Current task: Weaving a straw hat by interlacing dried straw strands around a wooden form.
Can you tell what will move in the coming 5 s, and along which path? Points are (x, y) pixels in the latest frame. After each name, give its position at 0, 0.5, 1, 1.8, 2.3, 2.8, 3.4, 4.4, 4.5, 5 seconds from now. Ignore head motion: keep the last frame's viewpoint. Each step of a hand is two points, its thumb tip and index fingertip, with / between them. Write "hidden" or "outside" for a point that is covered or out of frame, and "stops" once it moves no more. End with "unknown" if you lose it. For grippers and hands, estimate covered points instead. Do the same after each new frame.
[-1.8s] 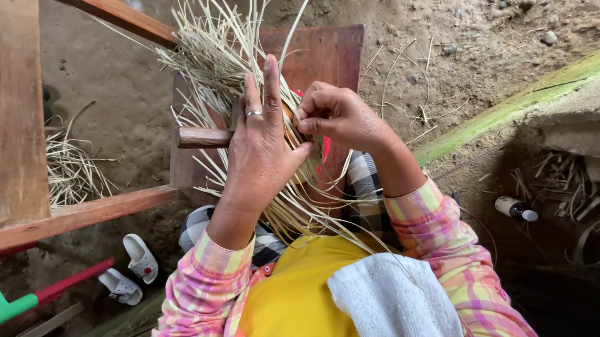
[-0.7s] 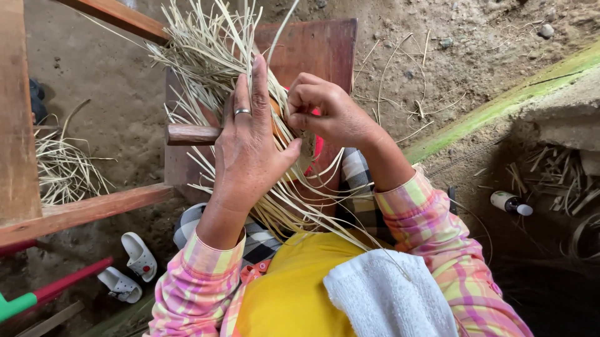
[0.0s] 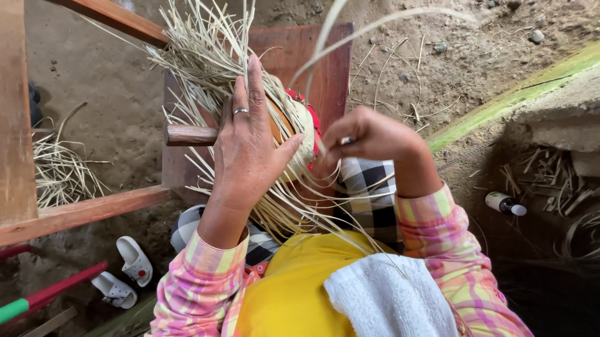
partly woven straw hat on wooden form: (285, 126) (281, 125) (285, 125) (282, 121) (281, 120) (278, 120) (286, 120) (267, 148) (270, 142) (261, 145)
left hand: (303, 137)/(252, 64) (296, 136)/(296, 102) (292, 130)/(277, 87) (300, 151)/(300, 152) (298, 152)/(302, 149) (293, 158)/(300, 149) (296, 164)/(301, 151) (288, 177)/(229, 123) (280, 168)/(228, 119) (260, 132)/(215, 76)
right hand: (326, 164)/(324, 162) (299, 119)/(300, 111) (288, 93)/(292, 96) (296, 125)/(295, 116) (298, 126)/(296, 120) (285, 122)/(283, 117) (311, 85)/(311, 75) (312, 139)/(308, 132) (304, 112)/(307, 111) (238, 192)/(237, 200)

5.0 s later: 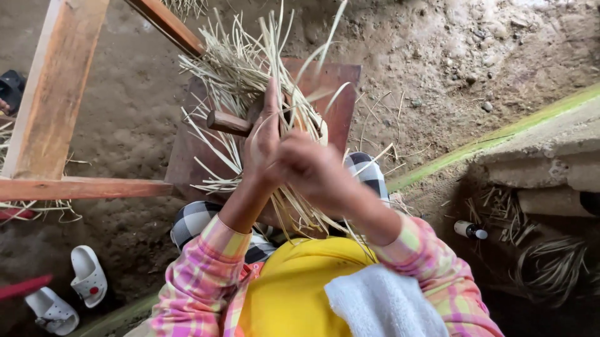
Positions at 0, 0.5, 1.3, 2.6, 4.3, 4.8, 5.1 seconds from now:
partly woven straw hat on wooden form: (300, 131) (296, 135) (297, 134) (304, 134) (289, 140) (296, 136) (301, 139)
left hand: (297, 123)/(272, 74) (274, 128)/(241, 83) (281, 159)/(273, 160) (292, 163)/(294, 168) (287, 170)/(277, 175) (285, 172)/(266, 179) (284, 171)/(265, 178)
right hand: (276, 166)/(276, 172) (300, 176)/(284, 176) (257, 198)/(244, 203) (319, 118)/(314, 105) (268, 128)/(278, 130) unknown

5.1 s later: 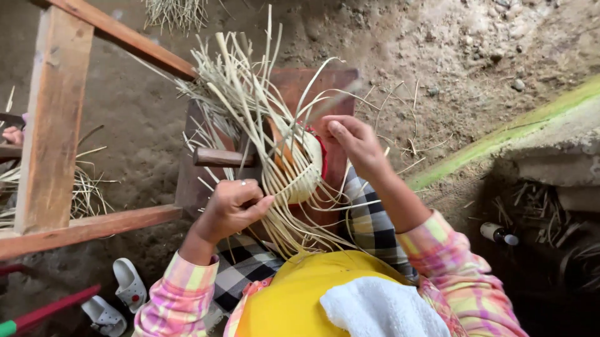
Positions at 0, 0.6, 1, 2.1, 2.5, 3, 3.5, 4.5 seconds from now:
partly woven straw hat on wooden form: (291, 163) (287, 169) (281, 177) (279, 180) (284, 173) (284, 171) (280, 169) (287, 167)
left hand: (275, 199)/(257, 208) (263, 211)/(252, 182) (252, 221)/(239, 187) (251, 221)/(239, 187) (254, 213)/(243, 190) (258, 210)/(247, 194) (260, 210)/(242, 191) (259, 209)/(248, 197)
right hand: (329, 126)/(322, 120) (314, 166)/(318, 145) (310, 183)/(320, 154) (306, 189)/(317, 160) (312, 179)/(322, 150) (302, 181)/(309, 144) (292, 174)/(292, 168) (320, 190)/(318, 192)

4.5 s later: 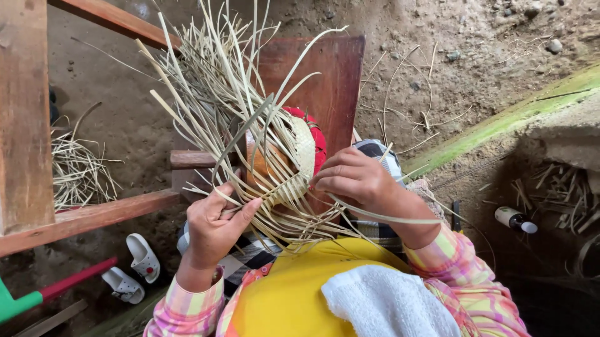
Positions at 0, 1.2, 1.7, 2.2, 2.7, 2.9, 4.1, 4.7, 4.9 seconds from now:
partly woven straw hat on wooden form: (281, 159) (278, 161) (269, 181) (265, 188) (261, 188) (258, 190) (274, 170) stops
left hand: (253, 203)/(241, 191) (252, 205)/(235, 181) (243, 232)/(232, 201) (240, 237)/(230, 203) (234, 241)/(228, 217) (236, 241)/(229, 217) (247, 221)/(237, 189) (245, 220)/(239, 195) (244, 220)/(237, 195)
right hand: (318, 190)/(315, 190) (331, 157)/(321, 148) (296, 206)/(302, 177) (290, 217)/(300, 189) (286, 226)/(293, 196) (286, 227)/(294, 199) (298, 183)/(305, 158) (301, 190)/(291, 180) (304, 192)/(294, 183)

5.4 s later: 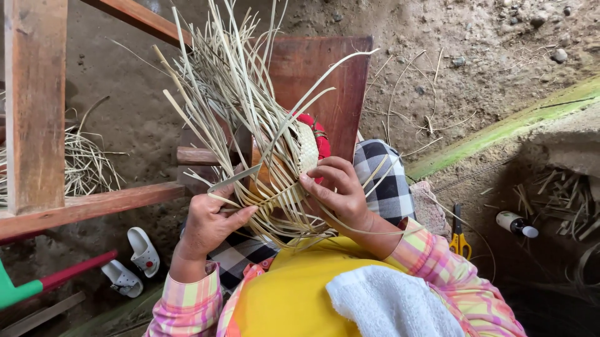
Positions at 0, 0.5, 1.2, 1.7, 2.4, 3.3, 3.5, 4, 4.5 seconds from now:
partly woven straw hat on wooden form: (284, 162) (284, 163) (283, 162) (283, 162) (285, 162) (254, 165) (251, 160) (244, 162) (256, 162)
left hand: (253, 209)/(246, 182) (252, 210)/(245, 182) (250, 209)/(242, 181) (249, 211)/(241, 183) (254, 207)/(246, 174) (243, 201)/(241, 191) (246, 203)/(241, 195) (248, 200)/(242, 206) (250, 204)/(238, 207)
right hand: (308, 189)/(302, 179) (320, 173)/(316, 166) (307, 173)/(311, 171) (309, 187)/(306, 178) (338, 196)/(344, 202) (276, 216)/(269, 209) (243, 203)/(235, 192) (228, 199)/(230, 201) (265, 235)/(264, 238)

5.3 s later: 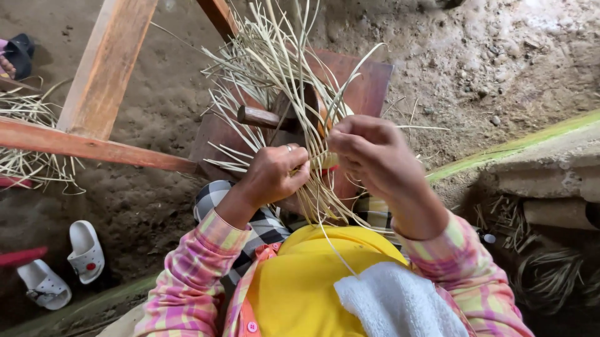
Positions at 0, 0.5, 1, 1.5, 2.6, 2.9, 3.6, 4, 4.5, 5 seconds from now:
left hand: (310, 165)/(299, 171) (311, 164)/(319, 156) (310, 162)/(312, 152) (314, 162)/(309, 149) (311, 163)/(309, 135) (319, 164)/(319, 146) (313, 162)/(307, 144) (315, 162)/(304, 144) (319, 159)/(317, 129) (315, 161)/(307, 112)
right hand: (328, 140)/(327, 143) (319, 161)/(319, 146) (314, 153)/(316, 150) (327, 180)/(322, 174) (325, 149)/(322, 145) (326, 155)/(324, 147) (336, 167)/(341, 173) (316, 156)/(314, 156) (320, 154)/(324, 147) (334, 177)/(338, 174)

